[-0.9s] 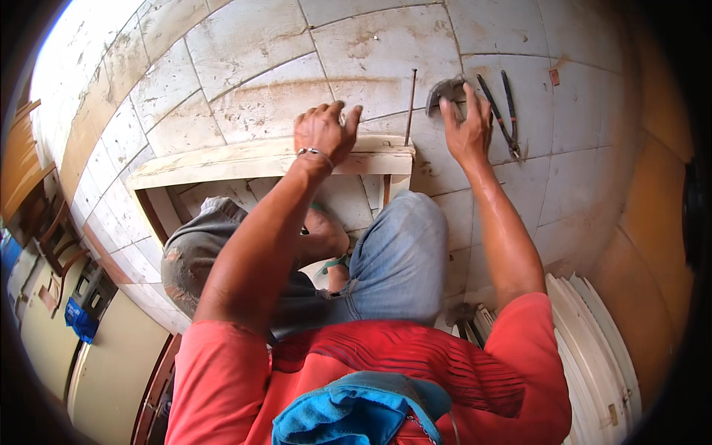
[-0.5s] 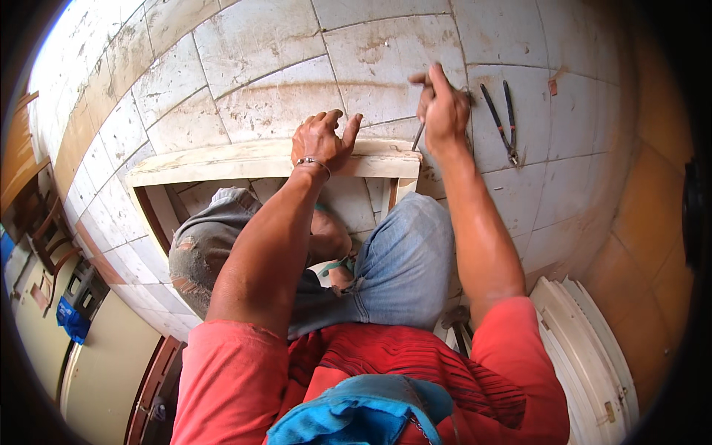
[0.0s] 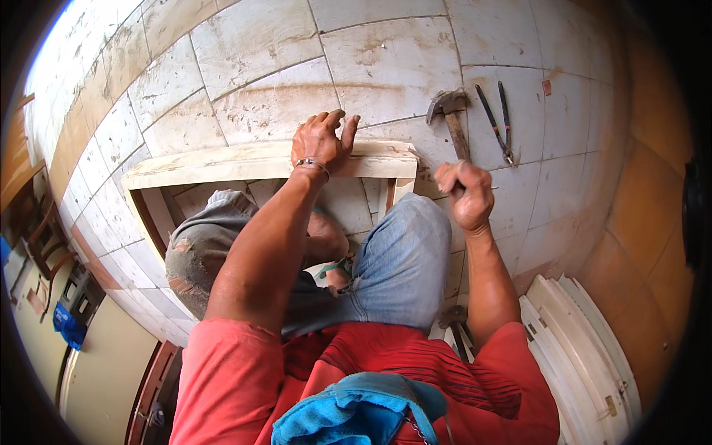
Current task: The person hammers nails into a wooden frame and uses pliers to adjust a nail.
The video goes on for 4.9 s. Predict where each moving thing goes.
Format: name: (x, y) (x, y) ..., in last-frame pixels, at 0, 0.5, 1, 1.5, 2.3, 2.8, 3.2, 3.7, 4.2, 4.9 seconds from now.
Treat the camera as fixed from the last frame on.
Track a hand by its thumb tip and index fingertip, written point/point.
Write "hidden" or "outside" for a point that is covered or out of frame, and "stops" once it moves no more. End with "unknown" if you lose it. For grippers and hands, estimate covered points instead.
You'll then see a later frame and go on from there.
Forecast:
claw hammer with wooden handle: (454, 125) (457, 121) (459, 118) (469, 69) (470, 120) stops
black-handled pincer pliers: (501, 127) (501, 127) (501, 127) (501, 127) (501, 127) (501, 127) (501, 127) (501, 127) (508, 119) (442, 102)
long steel nail: (443, 181) (412, 95) (409, 113) (414, 108) (412, 120) (427, 151) (441, 165) stops
left hand: (356, 121)/(342, 117) (418, 108)/(418, 102) (418, 118)/(417, 111) (418, 117)/(416, 113) (355, 122)/(338, 120) (360, 121)/(346, 120) (362, 123)/(348, 121) (415, 152)/(393, 144) (406, 146)/(392, 146) (419, 114)/(414, 110)
right hand: (466, 165)/(453, 191) (459, 47)/(429, 45) (454, 117)/(463, 112) (454, 70)/(460, 74) (412, 53)/(401, 68) (449, 121)/(428, 149) (488, 165)/(469, 191) (436, 137)/(442, 138) (492, 117)/(502, 117) (466, 67)/(466, 97)

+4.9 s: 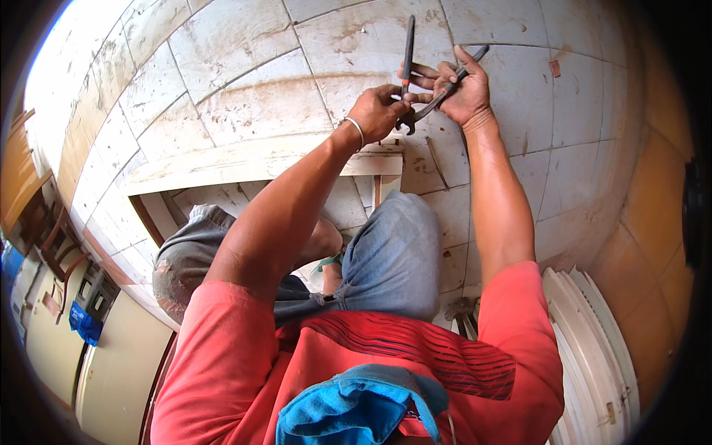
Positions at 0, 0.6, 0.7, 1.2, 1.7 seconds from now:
black-handled pincer pliers: (425, 91) (405, 91) (396, 91) (438, 67) (518, 125)
left hand: (409, 103)/(405, 98) (397, 119)/(391, 111) (394, 118)/(387, 110) (390, 102)/(387, 94) (365, 89)/(366, 88)
right hand: (459, 47)/(460, 82) (422, 33)/(382, 49) (410, 32)/(372, 52) outside/(443, 5) (547, 100)/(527, 97)

